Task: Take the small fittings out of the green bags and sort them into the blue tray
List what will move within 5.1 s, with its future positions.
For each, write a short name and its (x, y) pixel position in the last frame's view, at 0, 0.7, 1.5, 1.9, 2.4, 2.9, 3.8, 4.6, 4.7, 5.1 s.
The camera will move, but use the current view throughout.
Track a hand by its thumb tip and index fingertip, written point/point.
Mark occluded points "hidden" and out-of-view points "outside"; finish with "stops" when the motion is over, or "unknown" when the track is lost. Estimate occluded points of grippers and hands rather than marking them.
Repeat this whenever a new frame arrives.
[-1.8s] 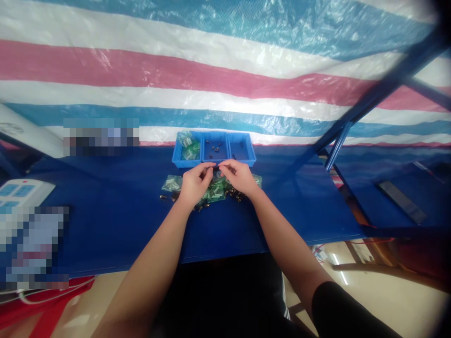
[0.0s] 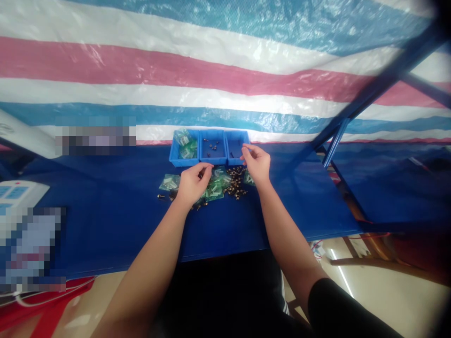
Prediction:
small black fitting: (244, 147) (238, 155) stops
small black fitting: hidden (233, 173) (223, 169) (216, 168) stops
right hand: (243, 148)/(241, 147) (237, 176)/(232, 176) (224, 174)/(225, 173) (218, 172)/(220, 172) (217, 172)/(216, 171) (216, 173)/(215, 172) (216, 173)/(214, 170) (215, 171)/(213, 167) stops

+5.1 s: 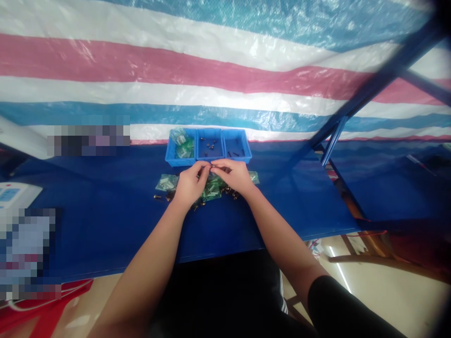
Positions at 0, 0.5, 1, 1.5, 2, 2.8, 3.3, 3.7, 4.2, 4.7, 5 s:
right hand: (211, 170)/(210, 164) (212, 170)/(210, 164) (212, 170)/(210, 163) (212, 169)/(210, 164) (212, 170)/(211, 164) (210, 172)/(210, 168) (215, 171)/(213, 167) (214, 170)/(212, 167) (213, 169)/(211, 167) (215, 168)/(216, 169) (217, 167)/(218, 169)

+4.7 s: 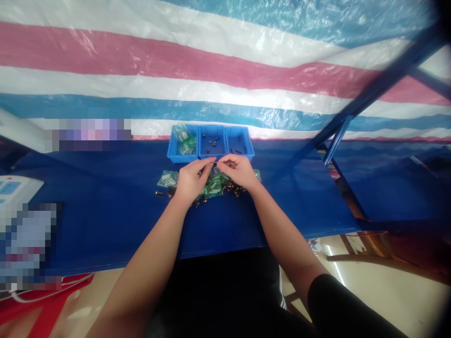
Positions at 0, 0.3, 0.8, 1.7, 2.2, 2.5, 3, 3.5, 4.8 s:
right hand: (218, 165)/(218, 166) (219, 165)/(220, 167) (219, 165)/(218, 162) (217, 165)/(216, 164) (219, 165)/(214, 166) (220, 165)/(213, 166) (217, 165)/(213, 162) (213, 167)/(212, 163) (230, 172)/(225, 169)

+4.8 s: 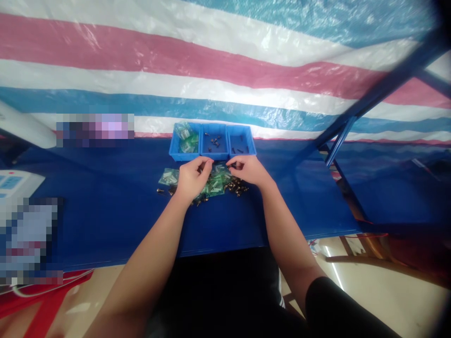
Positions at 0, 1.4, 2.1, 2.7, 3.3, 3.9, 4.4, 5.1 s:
small green plastic bag: (221, 171) (219, 160) stops
right hand: (231, 171)/(227, 168) (225, 155)/(230, 163) (227, 154)/(232, 163) stops

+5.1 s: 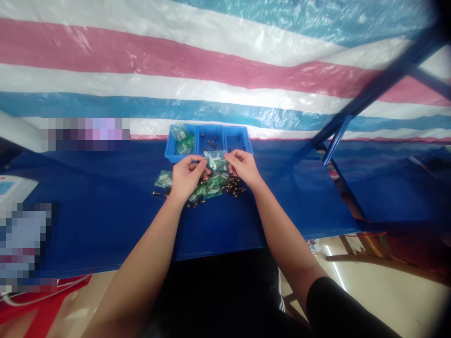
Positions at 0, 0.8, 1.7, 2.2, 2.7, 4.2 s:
right hand: (223, 152)/(230, 163) (225, 150)/(226, 162) (220, 155)/(224, 162) (220, 158)/(222, 158) stops

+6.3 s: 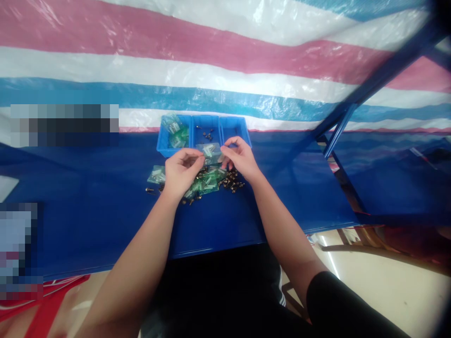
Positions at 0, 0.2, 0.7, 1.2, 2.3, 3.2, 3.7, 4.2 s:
small green plastic bag: (210, 153) (210, 155) (211, 156) (212, 157) (217, 165) (211, 156) stops
right hand: (219, 145)/(224, 147) (216, 149)/(218, 150) (217, 150)/(218, 152) (217, 150)/(219, 152) (216, 152)/(213, 150) (216, 149)/(219, 154) (217, 148)/(221, 155) (218, 147)/(222, 162)

